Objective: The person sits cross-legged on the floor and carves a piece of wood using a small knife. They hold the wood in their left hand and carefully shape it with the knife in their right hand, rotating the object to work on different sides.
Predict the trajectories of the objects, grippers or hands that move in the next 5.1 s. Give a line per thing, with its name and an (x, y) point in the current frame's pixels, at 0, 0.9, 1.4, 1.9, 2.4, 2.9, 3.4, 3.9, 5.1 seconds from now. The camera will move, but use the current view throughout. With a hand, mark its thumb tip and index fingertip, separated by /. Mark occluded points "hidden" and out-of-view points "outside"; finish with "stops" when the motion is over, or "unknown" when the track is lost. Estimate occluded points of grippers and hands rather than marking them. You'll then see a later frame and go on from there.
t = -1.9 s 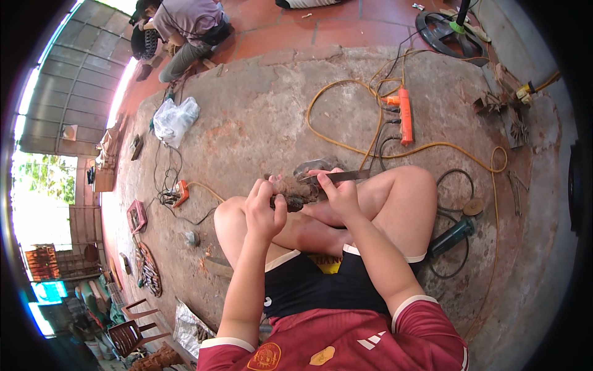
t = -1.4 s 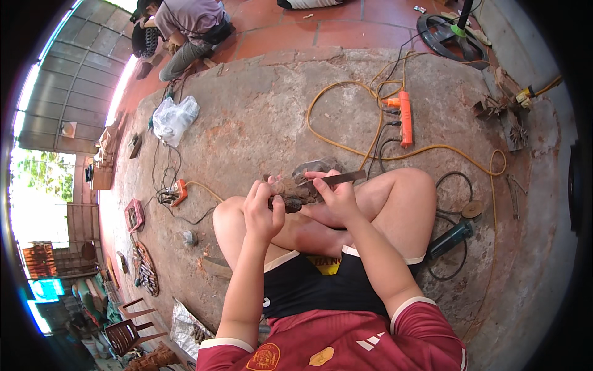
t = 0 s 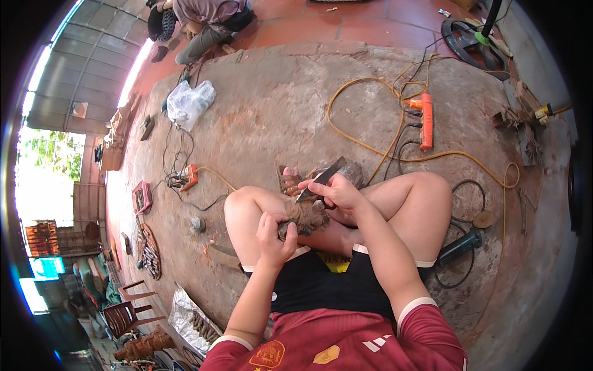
dark wooden carving: (313, 206) (310, 176) (313, 174) (303, 187) (304, 186) (304, 189) (307, 188) (311, 190) (311, 182)
flat steel carving knife: (322, 179) (368, 155) (350, 167) (334, 168) (341, 166) (344, 165) (345, 164) (353, 166) (352, 166)
left hand: (292, 223)/(286, 220) (261, 171)/(259, 173) (277, 180)/(269, 190) (267, 206)/(266, 209) (274, 205)/(271, 209) (273, 209)/(271, 212) (278, 211)/(274, 212) (290, 213)/(286, 214) (293, 198)/(286, 199)
right hand: (311, 185)/(305, 186) (352, 150)/(351, 154) (333, 160)/(333, 158) (317, 169)/(317, 168) (324, 164)/(326, 160) (326, 164)/(325, 162) (327, 165)/(326, 164) (336, 164)/(336, 162) (338, 164)/(337, 160)

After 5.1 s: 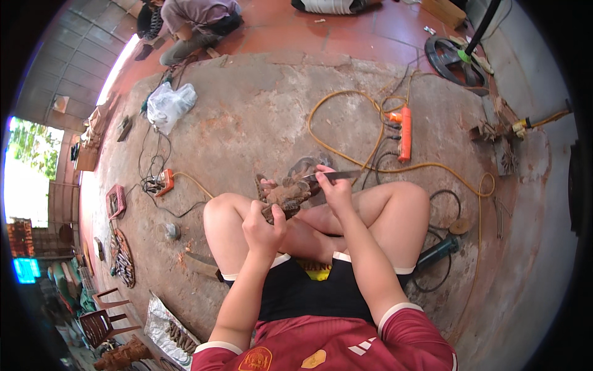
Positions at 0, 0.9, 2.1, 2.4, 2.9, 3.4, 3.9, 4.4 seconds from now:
flat steel carving knife: (332, 175) (328, 178) (334, 175) (342, 172) (354, 169) (363, 162) (383, 170) (353, 169)
left hand: (275, 205)/(268, 207) (263, 204)/(259, 206) (263, 207)/(259, 210) (271, 203)/(263, 203) (276, 203)/(267, 207) (284, 190)/(274, 193) (280, 190)/(272, 195) (273, 199)/(266, 200)
right hand: (318, 173)/(318, 170) (312, 175)/(315, 167) (317, 172)/(316, 169) (329, 164)/(325, 164) (337, 160)/(334, 168) (349, 155)/(348, 158) (371, 162)/(367, 162) (343, 164)/(342, 167)

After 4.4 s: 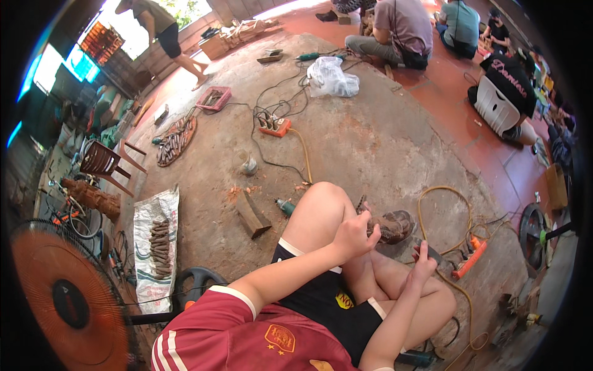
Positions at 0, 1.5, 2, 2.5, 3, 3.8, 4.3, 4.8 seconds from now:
dark wooden carving: (391, 227) (399, 222) (404, 224) (412, 230) (422, 219) (420, 224) (398, 237) (405, 226)
flat steel carving knife: (428, 251) (432, 258) (430, 255) (437, 258) (439, 261) (439, 260) (439, 262) (428, 253)
left hand: (377, 225)/(370, 221) (386, 218)/(374, 204) (393, 219)/(381, 206) (422, 216)/(422, 204) (422, 216)/(420, 206) (418, 227)/(421, 212) (423, 218)/(423, 205) (420, 196)/(410, 187)

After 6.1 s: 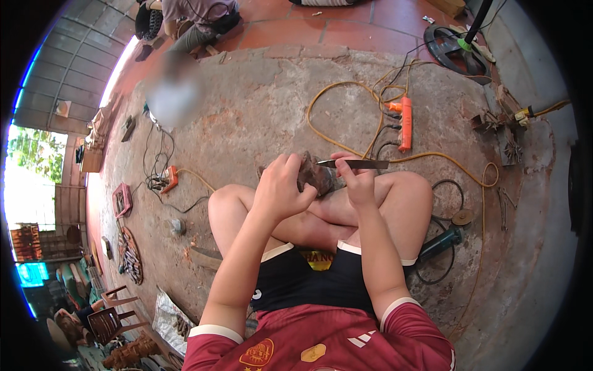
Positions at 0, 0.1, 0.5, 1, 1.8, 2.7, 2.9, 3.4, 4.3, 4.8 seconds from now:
dark wooden carving: (314, 175) (313, 174) (319, 191) (314, 196) (311, 201) (311, 202) (311, 203) (312, 201) (311, 185) (310, 174)
flat steel carving knife: (354, 164) (348, 165) (376, 152) (373, 148) (374, 148) (372, 149) (372, 149) (374, 148) (362, 158) (345, 165)
left hand: (304, 184)/(300, 164) (306, 183)/(302, 165) (320, 179)/(313, 164) (322, 178)/(318, 163) (321, 179)/(314, 163) (323, 178)/(317, 165) (323, 178)/(316, 165) (323, 178)/(317, 163) (312, 174)/(302, 161) (300, 174)/(292, 148)
right hand: (335, 163)/(333, 163) (333, 163)/(330, 162) (363, 145)/(358, 147) (364, 141)/(358, 145) (363, 140)/(359, 145) (362, 141)/(357, 147) (362, 140)/(357, 147) (362, 140)/(358, 146) (349, 152)/(346, 154) (333, 161)/(330, 160)

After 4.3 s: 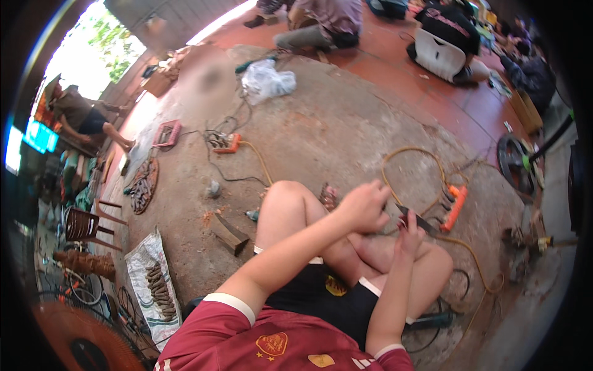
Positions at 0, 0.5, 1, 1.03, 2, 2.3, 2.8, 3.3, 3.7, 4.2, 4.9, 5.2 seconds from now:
dark wooden carving: (376, 221) (383, 212) (385, 217) (385, 218) hidden hidden (363, 217) (366, 203) (368, 211) (374, 223) (365, 198) (366, 192)
flat steel carving knife: (417, 221) (404, 219) (414, 214) (416, 215) (422, 217) (430, 221) (433, 223) (433, 225) (429, 225) (423, 226) (402, 217) (397, 214)
left hand: (383, 212)/(381, 199) (376, 207)/(380, 184) (376, 225)/(380, 206) (376, 225)/(380, 206) (386, 226)/(387, 210) (385, 217)/(386, 200) (384, 185)/(380, 175) (377, 157)/(370, 153) (384, 173)/(377, 169) (396, 195)/(390, 186) (355, 155)/(355, 155) (362, 143)/(359, 145)
right hand: (410, 211)/(406, 211) (397, 211)/(394, 209) (405, 207)/(401, 201) (407, 207)/(402, 202) (416, 209)/(411, 208) (428, 211)/(422, 213) (431, 213)/(426, 214) (432, 215)/(427, 217) (426, 214)/(420, 218) (420, 216)/(415, 220) (397, 211)/(394, 209) (389, 207)/(387, 202)

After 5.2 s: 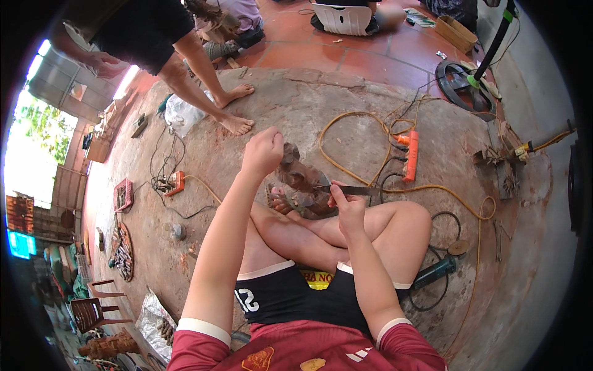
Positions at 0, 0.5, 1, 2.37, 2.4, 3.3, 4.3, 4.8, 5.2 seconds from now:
dark wooden carving: (304, 181) (304, 178) (303, 181) (310, 211) (308, 212) (328, 184) (309, 186) (309, 184) (310, 189)
flat steel carving knife: (345, 189) (343, 192) (334, 182) (379, 180) (379, 180) (370, 191) (340, 187) (342, 181) (355, 181)
left hand: (278, 136)/(278, 139) (281, 126)/(279, 130) (290, 123)/(286, 128) (315, 214)/(322, 196) (314, 210)/(319, 193) (323, 151)/(310, 148) (306, 133)/(296, 134) (304, 133)/(299, 133) (311, 136)/(304, 139)
right hand: (333, 187)/(331, 182) (329, 185)/(330, 177) (324, 175)/(325, 169) (370, 175)/(374, 171) (370, 175)/(374, 170) (356, 183)/(358, 177) (326, 183)/(326, 178) (325, 176)/(325, 171) (342, 175)/(343, 171)

